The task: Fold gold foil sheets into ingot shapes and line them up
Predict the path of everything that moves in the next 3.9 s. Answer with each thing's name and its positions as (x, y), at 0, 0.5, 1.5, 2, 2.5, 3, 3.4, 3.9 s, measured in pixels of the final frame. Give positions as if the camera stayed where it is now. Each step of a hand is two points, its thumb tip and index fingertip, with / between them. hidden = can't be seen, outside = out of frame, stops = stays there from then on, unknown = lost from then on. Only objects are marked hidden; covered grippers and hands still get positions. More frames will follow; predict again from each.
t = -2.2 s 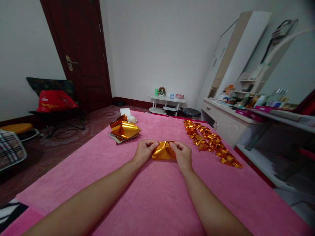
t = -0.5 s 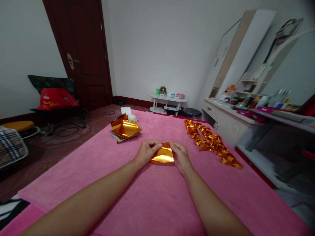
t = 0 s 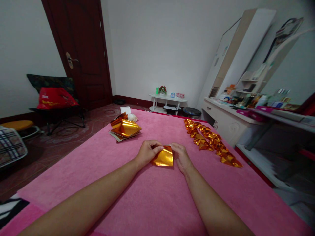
left hand: (165, 147)/(164, 148) (163, 144)/(164, 143) (164, 145)/(164, 146) (165, 146)/(166, 148) (164, 146)/(165, 147) (158, 147)/(157, 148) (160, 148)/(160, 149) (164, 157)/(170, 157)

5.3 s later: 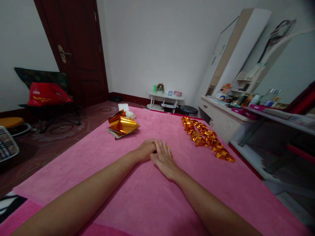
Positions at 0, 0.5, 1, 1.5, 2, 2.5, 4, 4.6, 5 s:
gold foil sheet: hidden (160, 154) (165, 153) (163, 153) (163, 152) (164, 152) (170, 150) (169, 152) (167, 153)
left hand: (162, 156)/(162, 154) (164, 157)/(169, 151) (162, 152)/(168, 148) (159, 151)/(167, 149) (159, 151)/(168, 148) (158, 151)/(167, 149) (158, 149)/(166, 140) (160, 148)/(164, 141) (166, 158)/(168, 150)
right hand: (151, 155)/(156, 140) (156, 173)/(164, 150) (147, 184)/(161, 155) (132, 200)/(144, 160) (151, 184)/(163, 158) (146, 180)/(157, 153) (172, 149)/(169, 140) (172, 145)/(174, 136) (175, 147)/(175, 139)

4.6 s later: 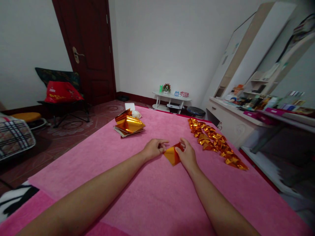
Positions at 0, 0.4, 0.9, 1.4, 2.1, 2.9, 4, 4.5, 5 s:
gold foil sheet: (174, 154) (172, 155) (174, 156) (175, 147) (167, 137) (173, 139) (175, 161) (176, 155) (175, 159)
left hand: (165, 150)/(170, 142) (171, 161)/(173, 152) (171, 168)/(169, 161) (169, 146)/(171, 149) (164, 138)/(162, 138) (163, 143)/(165, 126) (165, 170)/(171, 168) (167, 162)/(164, 167) (168, 164)/(165, 167)
right hand: (178, 147)/(180, 138) (181, 149)/(181, 141) (180, 146)/(179, 142) (187, 141)/(182, 138) (185, 143)/(182, 142) (186, 147)/(181, 145) (191, 178)/(179, 169) (185, 164)/(181, 167) (186, 170)/(184, 169)

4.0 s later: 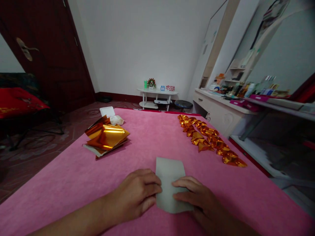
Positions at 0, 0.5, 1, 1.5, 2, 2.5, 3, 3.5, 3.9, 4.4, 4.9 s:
gold foil sheet: (170, 184) (171, 173) (171, 176) (173, 176) stops
left hand: (158, 202)/(166, 196) (161, 186)/(157, 195) (162, 187)/(158, 193) (163, 183)/(157, 192) (160, 182)/(154, 192) (159, 182)/(154, 190) (159, 181)/(154, 189) (159, 181)/(154, 190) (159, 182)/(156, 186) (159, 183)/(163, 167) (162, 187)/(161, 160)
right hand: (193, 204)/(177, 199) (184, 185)/(178, 190) (185, 189)/(183, 187) (188, 188)/(186, 195) (188, 189)/(188, 198) (188, 191)/(188, 198) (188, 190)/(188, 199) (188, 190)/(188, 197) (188, 190)/(189, 197) (188, 190)/(187, 181) (185, 191)/(190, 190)

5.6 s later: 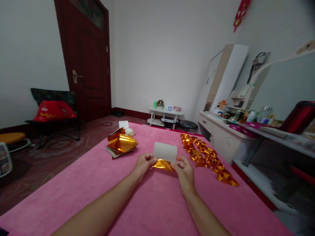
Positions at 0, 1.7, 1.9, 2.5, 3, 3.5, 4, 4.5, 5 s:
gold foil sheet: (164, 156) (168, 162) (172, 160) (172, 160) (171, 161) (168, 163) (168, 158) (165, 158) (164, 159)
left hand: (160, 159)/(158, 160) (162, 163)/(158, 171) unknown
right hand: (172, 162)/(176, 160) (167, 167)/(167, 164) (171, 165)/(171, 162) (170, 165)/(170, 161) (169, 165)/(169, 161) (168, 168)/(167, 165) (162, 166)/(162, 175) (169, 163)/(171, 178) (172, 164)/(169, 173)

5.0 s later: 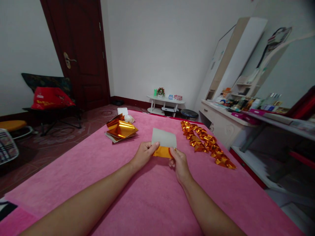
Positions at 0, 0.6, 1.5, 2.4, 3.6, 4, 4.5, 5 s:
gold foil sheet: (164, 143) (169, 140) (165, 145) (167, 152) (158, 151) (154, 149) (163, 153) (168, 152)
left hand: (159, 143)/(160, 154) (173, 154)/(170, 161) (160, 146)/(154, 151) unknown
right hand: (171, 148)/(169, 156) (173, 148)/(168, 156) (170, 149)/(170, 158) (146, 158)/(156, 145) (164, 170)/(165, 155) (164, 169)/(168, 152) (163, 169)/(169, 153) (154, 141)/(161, 134)

